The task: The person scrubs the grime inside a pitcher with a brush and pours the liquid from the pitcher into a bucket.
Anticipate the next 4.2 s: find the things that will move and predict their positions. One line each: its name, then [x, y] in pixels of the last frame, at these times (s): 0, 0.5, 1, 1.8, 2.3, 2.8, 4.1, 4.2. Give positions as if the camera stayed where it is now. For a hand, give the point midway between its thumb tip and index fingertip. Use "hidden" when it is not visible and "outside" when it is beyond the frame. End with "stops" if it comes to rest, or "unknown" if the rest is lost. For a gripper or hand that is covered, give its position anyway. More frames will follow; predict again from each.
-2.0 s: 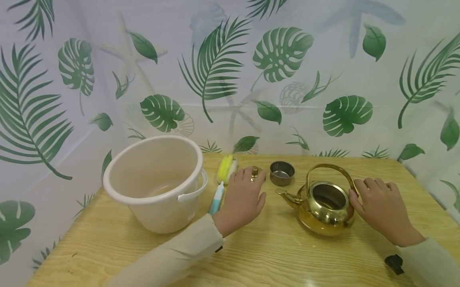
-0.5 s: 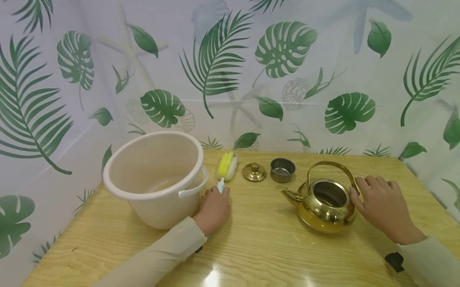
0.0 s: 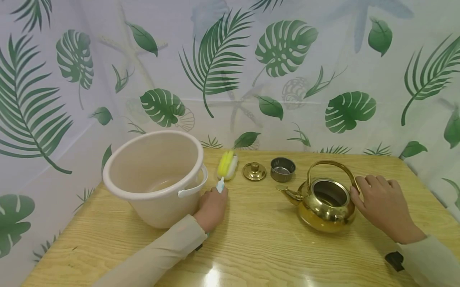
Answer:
yellow sponge brush with blue handle: [221, 183] [223, 181] [223, 183] [225, 179] [230, 175] [236, 170] [280, 176] [282, 177]
left hand: [228, 195] [230, 190] [227, 197] [227, 190] [230, 187] [235, 181] [268, 180] [269, 182]

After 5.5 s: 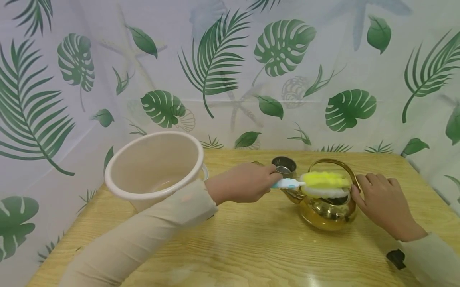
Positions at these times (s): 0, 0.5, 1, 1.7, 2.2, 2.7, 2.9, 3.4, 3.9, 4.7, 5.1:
yellow sponge brush with blue handle: [292, 183] [292, 175] [292, 170] [301, 160] [311, 155] [320, 165] [321, 169] [319, 168] [314, 168] [320, 169] [322, 171]
left hand: [279, 181] [277, 170] [276, 163] [290, 147] [305, 138] [317, 148] [321, 151] [318, 157] [311, 159] [316, 159] [319, 161]

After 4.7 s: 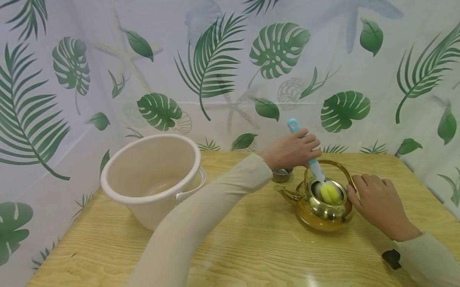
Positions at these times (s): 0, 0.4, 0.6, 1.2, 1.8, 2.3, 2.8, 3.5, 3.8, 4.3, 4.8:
left hand: [312, 160] [315, 161] [316, 162] [322, 154] [316, 150] [309, 161] [308, 164] [312, 166] [318, 163] [324, 152] [322, 149]

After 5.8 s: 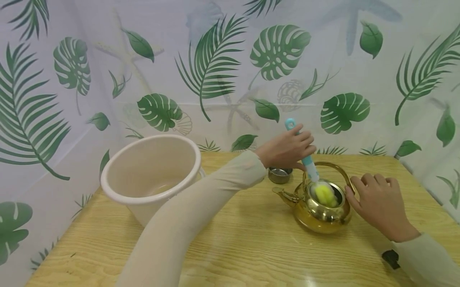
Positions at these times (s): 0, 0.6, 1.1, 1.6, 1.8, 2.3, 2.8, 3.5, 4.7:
yellow sponge brush with blue handle: [311, 170] [315, 173] [315, 174] [317, 172] [317, 170] [316, 171] [316, 171] [328, 171] [322, 172]
left hand: [306, 159] [311, 162] [312, 163] [316, 161] [315, 159] [310, 162] [310, 161] [327, 160] [317, 161]

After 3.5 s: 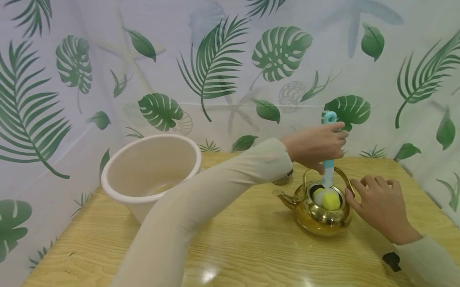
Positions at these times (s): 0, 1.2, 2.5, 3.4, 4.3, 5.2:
yellow sponge brush with blue handle: [328, 173] [323, 174] [316, 179] [324, 180] [318, 174] [314, 177]
left hand: [328, 162] [317, 163] [310, 173] [325, 157] [314, 165] [311, 167]

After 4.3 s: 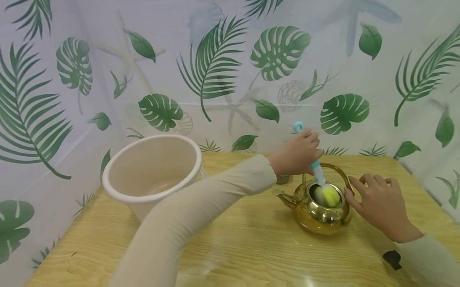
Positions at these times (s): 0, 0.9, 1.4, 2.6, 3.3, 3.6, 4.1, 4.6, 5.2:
yellow sponge brush with blue handle: [318, 172] [314, 176] [322, 175] [304, 164] [301, 164] [298, 162] [292, 167] [288, 169] [283, 165]
left hand: [313, 163] [311, 166] [319, 163] [299, 157] [292, 157] [287, 156] [279, 164] [274, 168] [268, 166]

